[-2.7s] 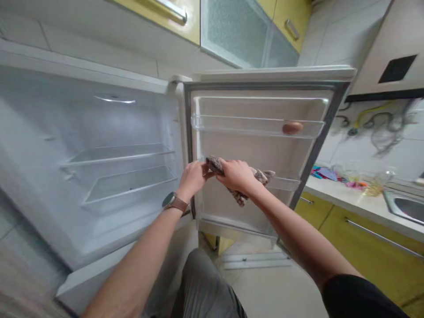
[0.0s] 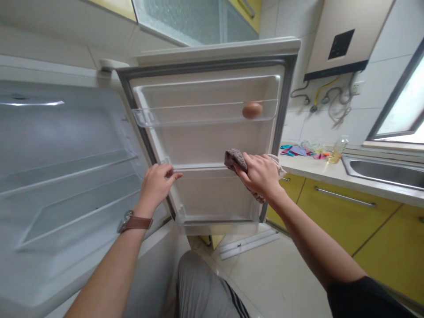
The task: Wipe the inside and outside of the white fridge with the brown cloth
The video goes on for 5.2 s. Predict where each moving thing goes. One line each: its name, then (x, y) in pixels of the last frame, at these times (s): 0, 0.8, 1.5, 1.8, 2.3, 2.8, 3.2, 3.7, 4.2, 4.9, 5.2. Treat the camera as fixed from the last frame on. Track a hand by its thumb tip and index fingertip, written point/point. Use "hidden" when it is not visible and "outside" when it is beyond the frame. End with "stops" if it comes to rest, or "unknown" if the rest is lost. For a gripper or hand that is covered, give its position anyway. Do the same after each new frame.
brown patterned cloth: (252, 170) (198, 168) (229, 168) (247, 168) (244, 168) (205, 168) (202, 167) (246, 168) (250, 168) (211, 169) (211, 171)
right hand: (237, 166)/(243, 164) (171, 172)/(184, 164) (208, 171)/(213, 160) (231, 168)/(238, 164) (223, 167)/(230, 162) (178, 171)/(190, 162) (181, 175)/(188, 162) (229, 171)/(234, 162) (236, 168)/(243, 165) (184, 171)/(194, 162) (189, 176)/(194, 164)

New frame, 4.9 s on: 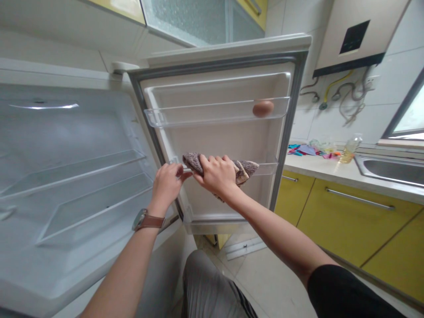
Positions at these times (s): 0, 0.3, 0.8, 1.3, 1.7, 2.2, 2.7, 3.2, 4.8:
brown patterned cloth: (220, 169) (220, 171) (260, 173) (259, 172) (213, 174) (172, 174) (175, 179) (218, 180) hidden
left hand: (189, 172)/(183, 177) (190, 172)/(183, 177) (189, 173)/(180, 179) (185, 196)/(184, 185) (206, 227)/(208, 226) (202, 229)/(205, 231) (201, 229)/(204, 230) (201, 227)/(205, 227) (202, 226)/(206, 224)
right hand: (194, 172)/(204, 162) (199, 176)/(203, 164) (242, 172)/(250, 169) (236, 170)/(242, 166) (188, 171)/(196, 166) (147, 162)/(155, 158) (151, 184)/(151, 173) (205, 177)/(198, 162) unknown

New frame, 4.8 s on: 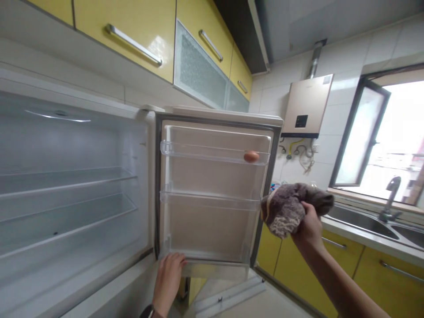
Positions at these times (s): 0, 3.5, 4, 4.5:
brown patterned cloth: hidden (221, 146) (203, 146) (185, 146)

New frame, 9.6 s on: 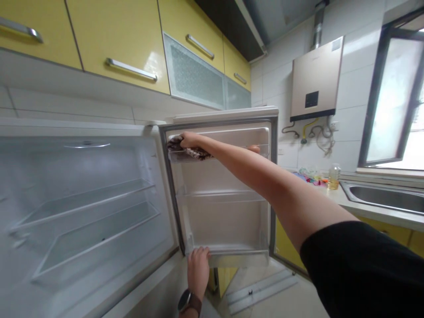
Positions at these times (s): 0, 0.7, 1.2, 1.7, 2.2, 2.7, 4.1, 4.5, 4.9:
brown patterned cloth: (187, 148) (187, 155) (214, 154) (246, 153) (281, 152) (271, 144) (151, 296) outside outside
left hand: (206, 254)/(210, 251) (204, 256)/(208, 256) (203, 257)/(208, 252) (203, 258)/(208, 253) (203, 257)/(208, 253) (205, 257)/(209, 255) (95, 304)/(95, 290) (139, 313)/(137, 312) outside
right hand: (183, 145)/(180, 143) (183, 180)/(179, 183) unknown

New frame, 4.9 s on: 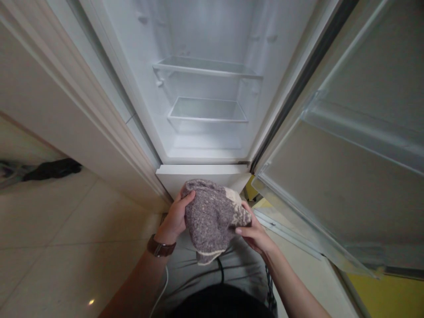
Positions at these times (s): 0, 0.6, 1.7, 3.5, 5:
brown patterned cloth: (212, 219) (219, 228) (218, 230) (239, 212) (214, 152)
left hand: (198, 192)/(200, 187) (220, 230)/(224, 219) (224, 205)/(225, 213) (214, 213)/(211, 214) (189, 148)/(189, 143)
right hand: (235, 229)/(234, 203) (235, 225)/(237, 218) (230, 233)/(220, 233) (247, 214)/(247, 211) (218, 149)/(223, 147)

